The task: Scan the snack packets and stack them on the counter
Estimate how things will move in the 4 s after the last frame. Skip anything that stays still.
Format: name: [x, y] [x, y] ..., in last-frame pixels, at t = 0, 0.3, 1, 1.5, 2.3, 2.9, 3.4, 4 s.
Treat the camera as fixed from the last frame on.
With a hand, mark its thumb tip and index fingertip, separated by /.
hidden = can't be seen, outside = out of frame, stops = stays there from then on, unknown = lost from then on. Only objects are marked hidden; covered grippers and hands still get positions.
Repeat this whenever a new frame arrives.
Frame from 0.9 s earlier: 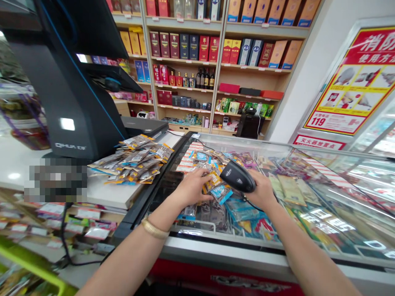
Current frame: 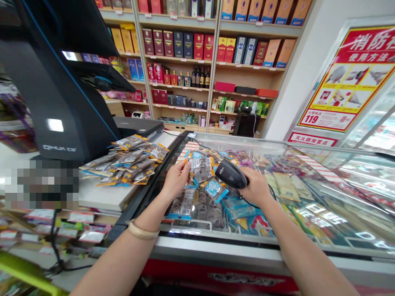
orange-edged snack packet: [201, 167] [200, 167] [134, 153] hidden hidden hidden hidden hidden
blue-edged snack packet: [183, 203] [183, 203] [183, 203] [181, 205] [194, 168] [182, 159] [128, 154] [125, 153]
left hand: [192, 164]/[191, 172] [192, 164]/[192, 170] [135, 154]/[132, 158] [192, 194]/[190, 185] [187, 164]/[180, 167] [180, 156]/[178, 159] [135, 153]/[134, 158] [143, 155]/[145, 153]

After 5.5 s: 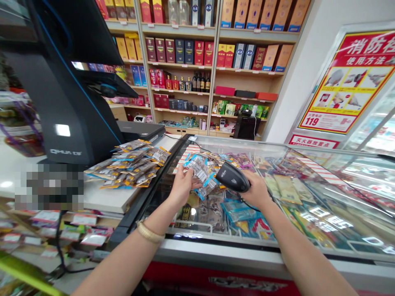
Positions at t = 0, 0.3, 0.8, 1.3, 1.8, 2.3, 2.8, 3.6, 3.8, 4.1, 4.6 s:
black handheld barcode scanner: [233, 178] [230, 180] [232, 178] [233, 178] [234, 178] [234, 176] [232, 175] [219, 191] [225, 187] [228, 184] [229, 184]
blue-edged snack packet: [199, 168] [201, 171] [199, 168] [141, 139] [103, 160] hidden hidden hidden hidden hidden hidden
blue-edged snack packet: [209, 186] [209, 186] [209, 186] [209, 186] [209, 186] [209, 186] [209, 180] [208, 179] [199, 173] [111, 153] [99, 162]
left hand: [197, 167]/[191, 168] [202, 174]/[197, 171] [195, 166]/[190, 169] [132, 134]/[134, 131] [103, 158]/[101, 160] [158, 156]/[159, 153] [202, 190]/[200, 181] [201, 182]/[197, 185] [188, 175]/[185, 177] [99, 156]/[99, 153] [94, 161]/[89, 164]
right hand: [235, 186]/[233, 179] [232, 187]/[230, 182] [233, 187]/[229, 177] [236, 185]/[233, 179] [236, 185]/[234, 179] [234, 184]/[234, 178] [237, 184]/[234, 176] [231, 194]/[223, 190] [233, 191]/[226, 185] [234, 190]/[230, 183] [236, 189]/[230, 183]

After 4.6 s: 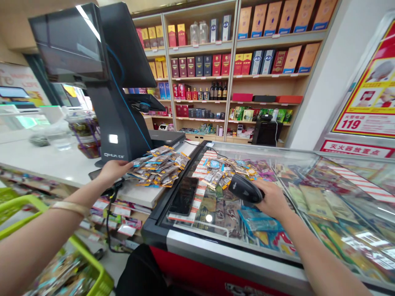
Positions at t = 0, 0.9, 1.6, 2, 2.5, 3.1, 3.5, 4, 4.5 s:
orange-edged snack packet: [213, 178] [214, 173] [212, 180] [171, 159] [135, 161] hidden hidden hidden hidden
left hand: [133, 162]/[130, 165] [211, 180]/[207, 172] [211, 178]/[208, 176] [165, 159]/[161, 154] [132, 158]/[127, 161] [196, 166]/[199, 159] [208, 166]/[215, 163] [208, 163]/[207, 163] [208, 169]/[207, 169]

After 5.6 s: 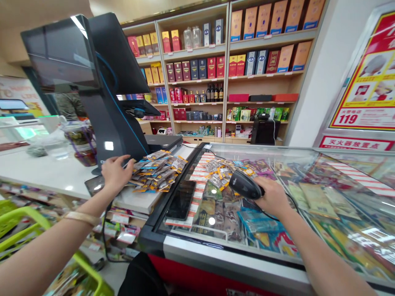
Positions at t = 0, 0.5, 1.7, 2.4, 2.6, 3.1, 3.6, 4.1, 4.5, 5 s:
orange-edged snack packet: [219, 180] [220, 178] [218, 178] [149, 149] [145, 154] hidden hidden hidden hidden hidden
orange-edged snack packet: hidden hidden hidden [213, 166] [213, 166] [213, 166] [213, 166] [209, 157] [212, 159] [148, 154]
left hand: [133, 160]/[132, 158] [208, 186]/[214, 181] [216, 184]/[214, 176] [146, 147]/[142, 146] [145, 152]/[141, 153] [175, 151]/[175, 148] [208, 168]/[211, 168] [211, 169]/[209, 169] [212, 170]/[212, 171] [139, 152]/[142, 152]

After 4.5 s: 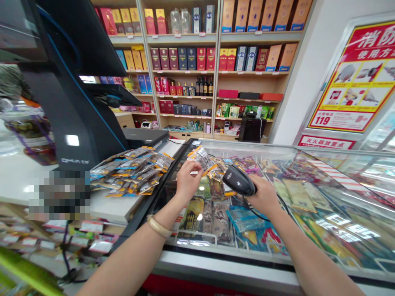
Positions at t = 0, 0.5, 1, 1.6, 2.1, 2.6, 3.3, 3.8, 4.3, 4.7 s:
black handheld barcode scanner: [239, 181] [239, 182] [246, 175] [243, 174] [235, 183] [238, 183] [238, 182] [244, 175] stops
orange-edged snack packet: [202, 159] [125, 152] hidden hidden hidden hidden hidden hidden hidden hidden
orange-edged snack packet: hidden [215, 172] [215, 172] [215, 171] [203, 173] [183, 159] [124, 152] hidden hidden hidden
orange-edged snack packet: hidden hidden [232, 193] [232, 193] [232, 193] [232, 193] [232, 193] [232, 193] [238, 194] [212, 167]
left hand: [202, 170]/[202, 171] [115, 150]/[119, 149] [160, 156]/[164, 154] [213, 180]/[212, 168] [191, 181]/[200, 165] [177, 169]/[174, 152] [127, 143]/[112, 153] [209, 194]/[216, 182] [224, 207]/[231, 189] [205, 167]/[199, 169]
right hand: [244, 190]/[241, 182] [246, 191]/[242, 183] [252, 184]/[249, 177] [249, 184]/[247, 177] [241, 192]/[238, 182] [244, 192]/[238, 182] [247, 191]/[240, 182] [250, 185]/[247, 176] stops

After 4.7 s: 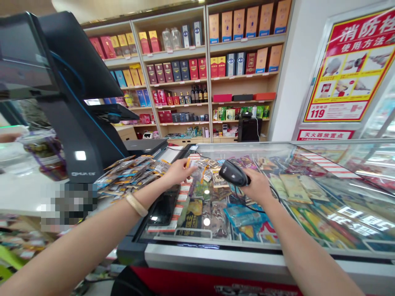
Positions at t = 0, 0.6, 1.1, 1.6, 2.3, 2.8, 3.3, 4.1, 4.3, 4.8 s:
black handheld barcode scanner: [234, 173] [228, 180] [230, 180] [233, 177] [233, 176] [231, 177] [230, 177] [235, 176] stops
orange-edged snack packet: [196, 167] [191, 169] [128, 150] [123, 159] hidden hidden hidden hidden hidden hidden
orange-edged snack packet: hidden hidden [206, 175] [206, 175] [209, 174] [208, 174] [209, 175] [198, 164] [183, 164] [131, 152]
left hand: [198, 168]/[193, 171] [195, 167]/[189, 170] [122, 150]/[120, 155] [120, 150]/[116, 156] [207, 177]/[202, 179] [203, 176]/[197, 179] [206, 175]/[205, 174] [199, 165]/[197, 166] [188, 164]/[186, 164] [128, 154]/[128, 154]
right hand: [240, 182]/[236, 175] [234, 188]/[230, 181] [238, 188]/[230, 179] [241, 185]/[235, 177] [239, 184]/[235, 177] [237, 186]/[233, 178] [239, 185]/[233, 178] [240, 184]/[236, 176] stops

